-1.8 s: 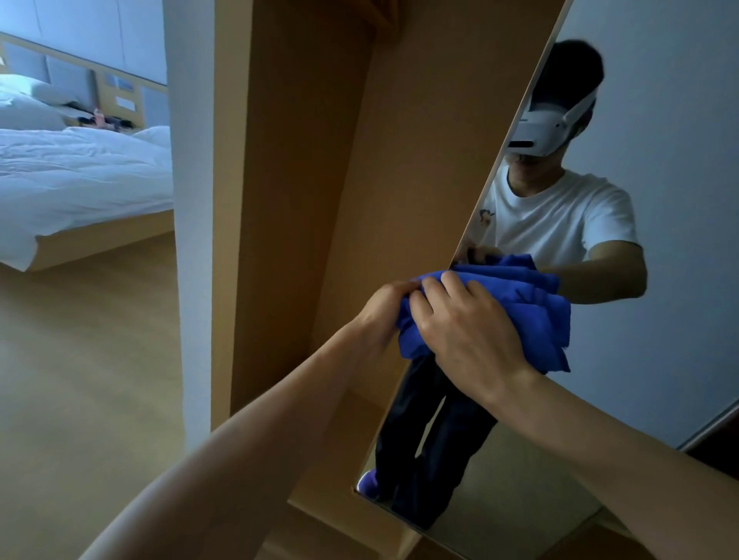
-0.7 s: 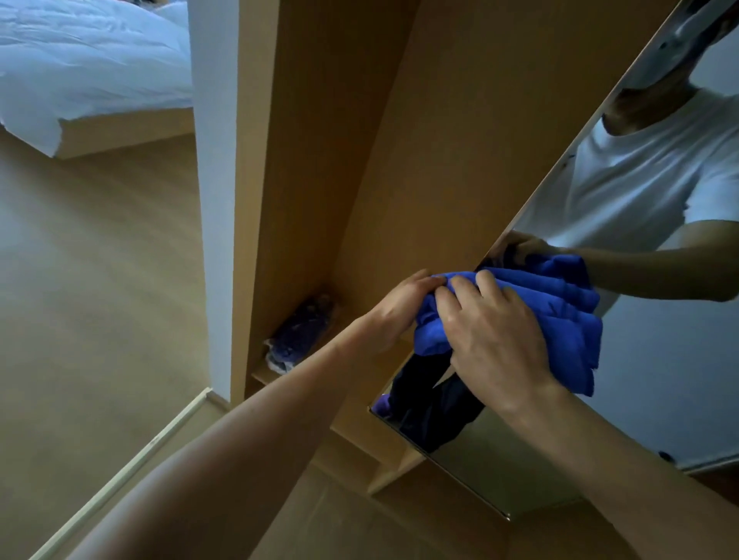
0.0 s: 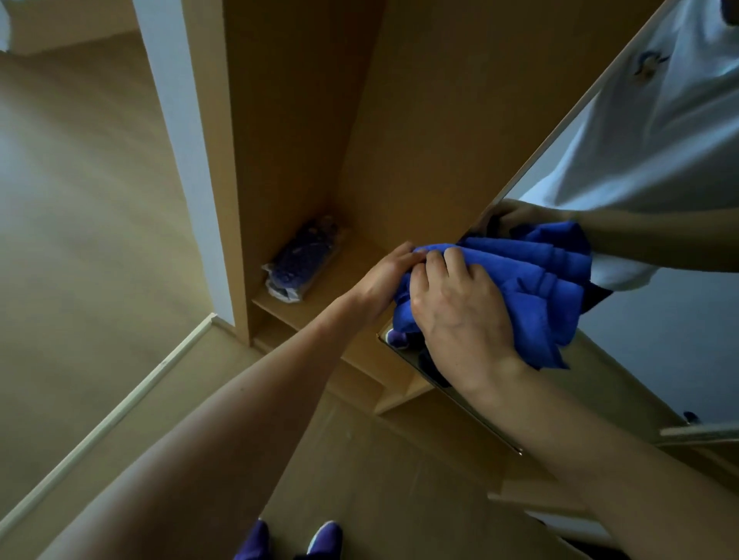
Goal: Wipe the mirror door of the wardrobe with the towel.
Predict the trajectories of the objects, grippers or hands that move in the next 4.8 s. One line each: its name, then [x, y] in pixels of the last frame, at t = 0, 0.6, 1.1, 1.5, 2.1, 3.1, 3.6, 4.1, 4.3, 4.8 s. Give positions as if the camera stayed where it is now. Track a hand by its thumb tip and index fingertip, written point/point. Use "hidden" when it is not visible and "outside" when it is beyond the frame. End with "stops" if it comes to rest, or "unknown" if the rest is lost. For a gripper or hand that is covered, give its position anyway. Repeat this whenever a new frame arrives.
blue towel: [508, 303] [475, 334] [462, 349] [429, 361] [412, 390] [359, 426] [360, 409] [362, 403] [371, 404] [397, 414]
left hand: [423, 257]/[422, 267] [399, 283]/[413, 298] [386, 294]/[402, 314] [368, 322]/[383, 333] [365, 342]/[381, 344] [373, 352]/[385, 342] [374, 361]/[380, 342] [364, 378]/[380, 343] [377, 369]/[381, 338] [382, 370]/[381, 337]
right hand: [425, 306]/[432, 269] [404, 344]/[401, 309] [394, 354]/[396, 322] [373, 367]/[375, 345] [364, 393]/[364, 363] [369, 401]/[367, 397] [380, 382]/[364, 378] [371, 375]/[358, 365] [386, 383]/[367, 373] [412, 402]/[400, 394]

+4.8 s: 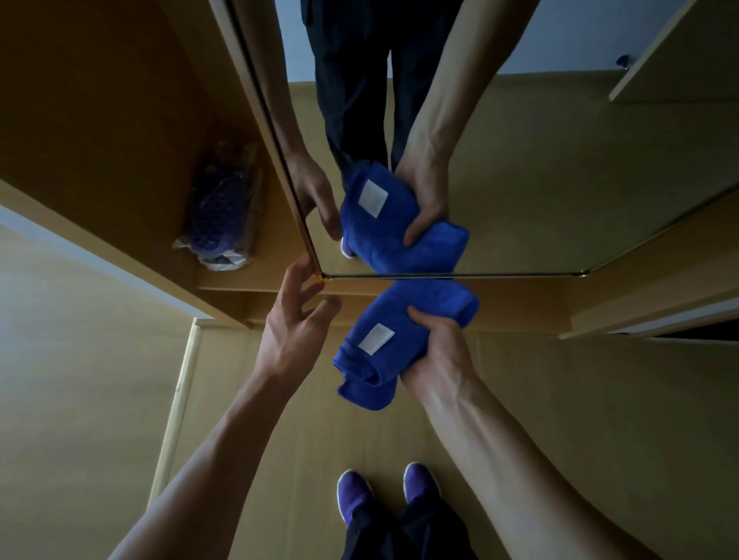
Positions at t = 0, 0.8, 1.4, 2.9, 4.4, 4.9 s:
blue towel: [395, 335] [450, 334] [462, 337] [633, 315] hidden outside
left hand: [335, 297]/[318, 253] [353, 297]/[330, 255] [410, 313]/[353, 272] [570, 307]/[492, 264] unknown
right hand: [405, 311]/[389, 308] [469, 313]/[458, 312] [473, 311]/[462, 313] [629, 304]/[641, 266] unknown

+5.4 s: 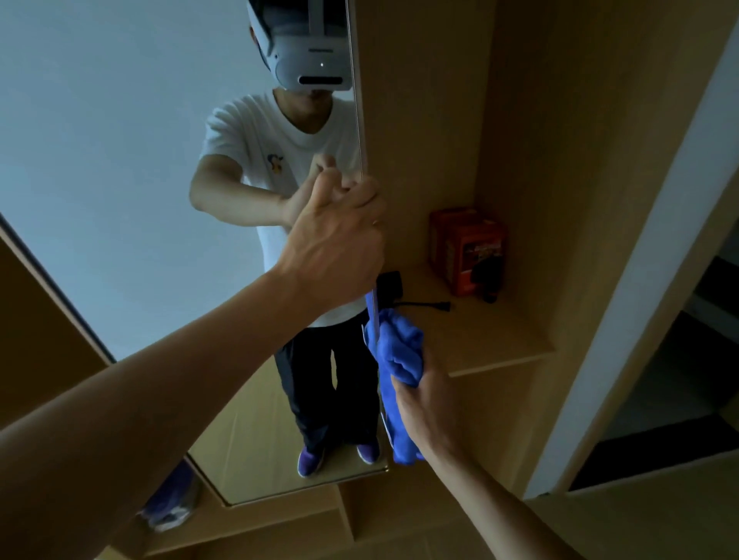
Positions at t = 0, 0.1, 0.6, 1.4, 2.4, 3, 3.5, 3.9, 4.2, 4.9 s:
blue towel: [397, 369] [399, 373] [394, 276] [364, 196] [386, 96] [384, 80] outside outside outside outside
left hand: [366, 238]/[363, 233] [365, 239]/[364, 235] [366, 149]/[360, 160] [350, 17]/[353, 41] outside outside outside outside outside outside
right hand: [395, 368]/[395, 344] [395, 373]/[395, 349] [389, 269]/[391, 254] [374, 208]/[355, 176] [373, 87]/[382, 41] [379, 65]/[385, 23] outside outside outside outside

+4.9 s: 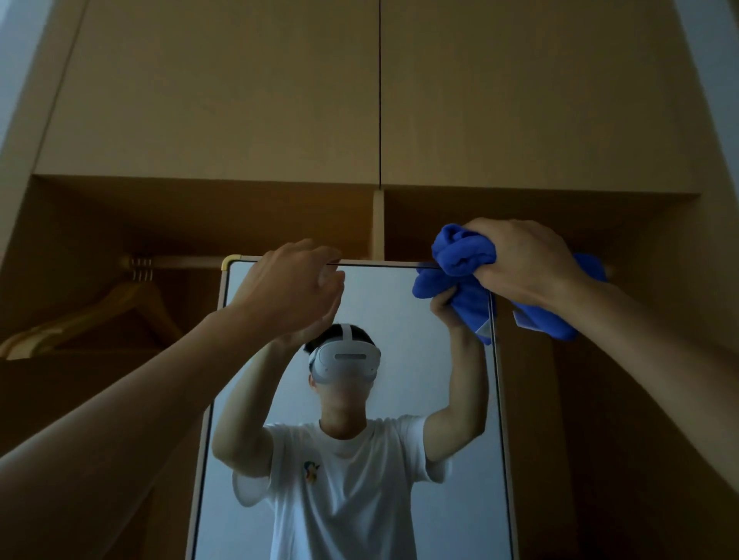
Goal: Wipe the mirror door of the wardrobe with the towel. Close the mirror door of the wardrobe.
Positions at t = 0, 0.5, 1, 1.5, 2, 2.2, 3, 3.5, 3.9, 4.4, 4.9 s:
blue towel: [479, 260] [374, 269] [363, 263] [281, 270] [280, 341] [313, 432] outside outside outside outside outside
wardrobe mirror door: [356, 445] [356, 445] [356, 445] [356, 445] [356, 445] [356, 445] [356, 445] [356, 445] [356, 445] [356, 445] outside
left hand: [341, 268]/[338, 255] [303, 268]/[311, 261] [253, 269]/[259, 233] [217, 265]/[234, 236] [206, 323]/[216, 277] [196, 403]/[212, 350] outside outside outside outside outside
right hand: [474, 264]/[462, 251] [364, 257]/[349, 245] [352, 247]/[346, 245] [260, 244]/[255, 241] [274, 326]/[247, 302] [311, 406]/[281, 374] outside outside outside outside outside

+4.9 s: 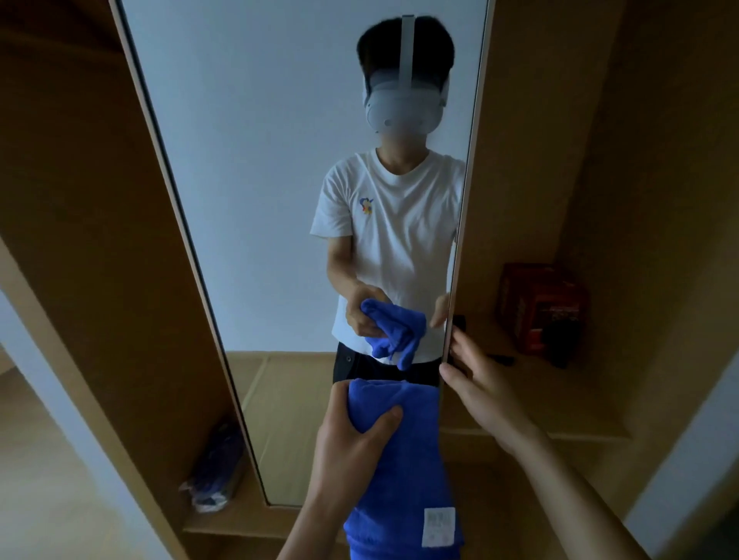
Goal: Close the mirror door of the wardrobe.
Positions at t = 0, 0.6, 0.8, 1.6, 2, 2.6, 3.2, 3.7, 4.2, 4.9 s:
blue towel: [402, 468] [420, 481] [411, 487] [361, 510] [315, 530] [241, 543] [246, 528] [272, 484] [291, 439] [304, 406]
wardrobe mirror door: [318, 225] [341, 222] [349, 218] [325, 199] [305, 203] [264, 213] [267, 211] [289, 202] [309, 192] [317, 178]
left hand: [395, 414]/[376, 398] [414, 428]/[389, 389] [408, 434]/[380, 403] [379, 445]/[358, 418] [340, 444]/[321, 433] [278, 434]/[269, 429] [282, 416]/[275, 418] [299, 378]/[294, 382] [312, 346]/[305, 354] [321, 321]/[313, 328]
right hand: [438, 361]/[445, 319] [444, 373]/[432, 363] [433, 386]/[418, 377] [395, 406]/[383, 406] [358, 420]/[345, 414] [293, 422]/[288, 420] [301, 408]/[301, 408] [311, 371]/[307, 370] [322, 341]/[323, 344] [328, 316]/[326, 324]

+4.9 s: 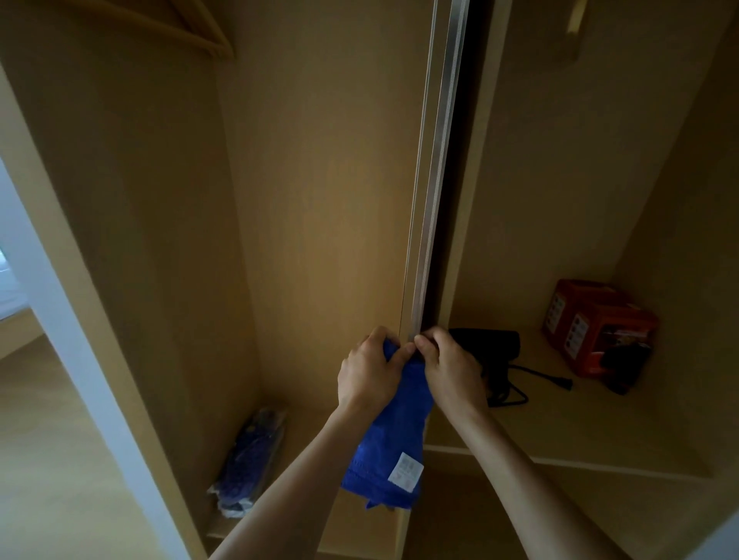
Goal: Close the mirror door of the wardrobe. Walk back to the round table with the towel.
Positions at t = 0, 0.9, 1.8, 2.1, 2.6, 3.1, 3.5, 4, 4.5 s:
blue towel: [393, 433] [405, 424] [511, 502] [532, 531] outside hidden hidden hidden hidden
wardrobe mirror door: [433, 185] [438, 184] [430, 275] [430, 275] [430, 275] hidden hidden hidden hidden
left hand: [411, 339]/[398, 346] [410, 331]/[397, 340] [502, 411]/[491, 407] [539, 458]/[528, 455] outside unknown
right hand: [420, 334]/[416, 343] [418, 331]/[425, 356] [511, 428]/[507, 430] [543, 459]/[544, 461] outside unknown

